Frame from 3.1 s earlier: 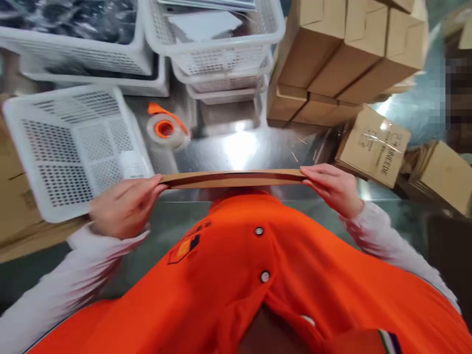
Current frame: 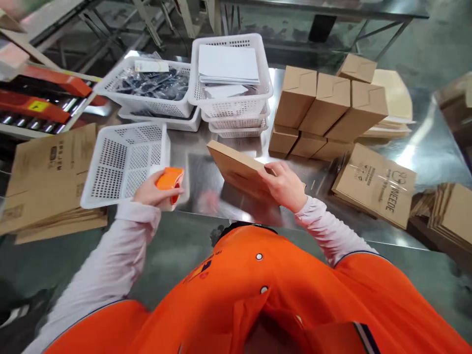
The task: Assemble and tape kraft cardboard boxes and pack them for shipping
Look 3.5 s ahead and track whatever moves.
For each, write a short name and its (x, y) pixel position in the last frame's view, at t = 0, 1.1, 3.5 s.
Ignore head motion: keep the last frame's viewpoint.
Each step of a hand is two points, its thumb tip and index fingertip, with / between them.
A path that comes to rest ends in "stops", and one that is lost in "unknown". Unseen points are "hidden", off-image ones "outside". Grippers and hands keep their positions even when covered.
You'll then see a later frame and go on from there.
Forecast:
flat printed kraft box: (242, 172) (248, 173) (242, 212)
orange tape dispenser: (170, 184) (234, 176) (253, 195)
left hand: (179, 185)/(168, 169) (233, 199)/(225, 168) (255, 205)/(253, 195)
right hand: (268, 177)/(257, 171) (264, 179)/(256, 154) (251, 182)/(255, 181)

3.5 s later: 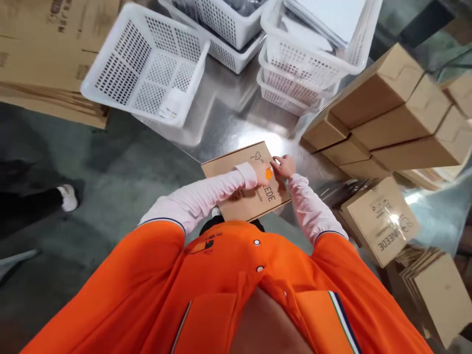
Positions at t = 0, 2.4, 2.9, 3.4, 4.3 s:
flat printed kraft box: (245, 184) (257, 179) (263, 176) (261, 181) (266, 173)
orange tape dispenser: (267, 174) (269, 152) (306, 144) (290, 159) (258, 188)
left hand: (267, 184)/(268, 174) (277, 151)/(278, 143) (326, 146)/(319, 142) unknown
right hand: (269, 160)/(271, 160) (281, 167)/(288, 166) (281, 163)/(290, 163) (281, 168)/(288, 161) (281, 157)/(283, 151)

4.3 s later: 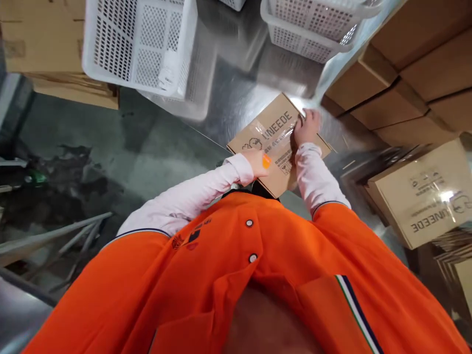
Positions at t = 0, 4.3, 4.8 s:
flat printed kraft box: (277, 146) (451, 207) (418, 198)
orange tape dispenser: (265, 162) hidden (232, 143)
right hand: (294, 125)/(298, 117) (396, 211)/(424, 204) (333, 171)/(334, 169)

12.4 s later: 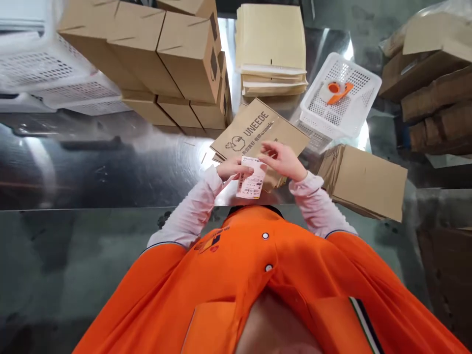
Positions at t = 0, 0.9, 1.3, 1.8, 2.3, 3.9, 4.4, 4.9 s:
white shipping label: (251, 177) (256, 182) (268, 150) stops
white shipping label: hidden hidden hidden (222, 158) (285, 169) (211, 266) outside outside
label backing paper: hidden (245, 199) (245, 184) (225, 155) (296, 156) (209, 270) hidden hidden
left hand: (256, 175)/(249, 174) (251, 179)/(244, 187) (242, 186)/(229, 193) (219, 159)/(218, 165) (286, 158)/(279, 159) (194, 282)/(204, 272) unknown
right hand: (256, 159)/(255, 153) (262, 165)/(264, 167) (275, 140)/(285, 126) (265, 164)/(265, 156) (296, 167)/(293, 155) (258, 274)/(237, 281) outside outside/(202, 348)

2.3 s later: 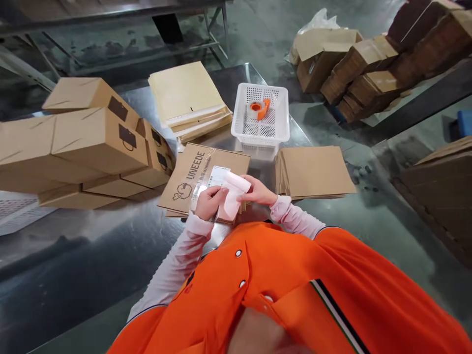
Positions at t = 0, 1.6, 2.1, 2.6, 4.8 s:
flat printed kraft box: (204, 181) (204, 181) (204, 181) (204, 181) (214, 184)
white shipping label: (232, 200) (196, 345) outside outside (232, 249)
label backing paper: (236, 184) (195, 352) hidden hidden hidden
left hand: (228, 190)/(225, 191) outside unknown
right hand: (235, 196)/(234, 184) (248, 326)/(228, 348) outside outside (223, 236)/(235, 225)

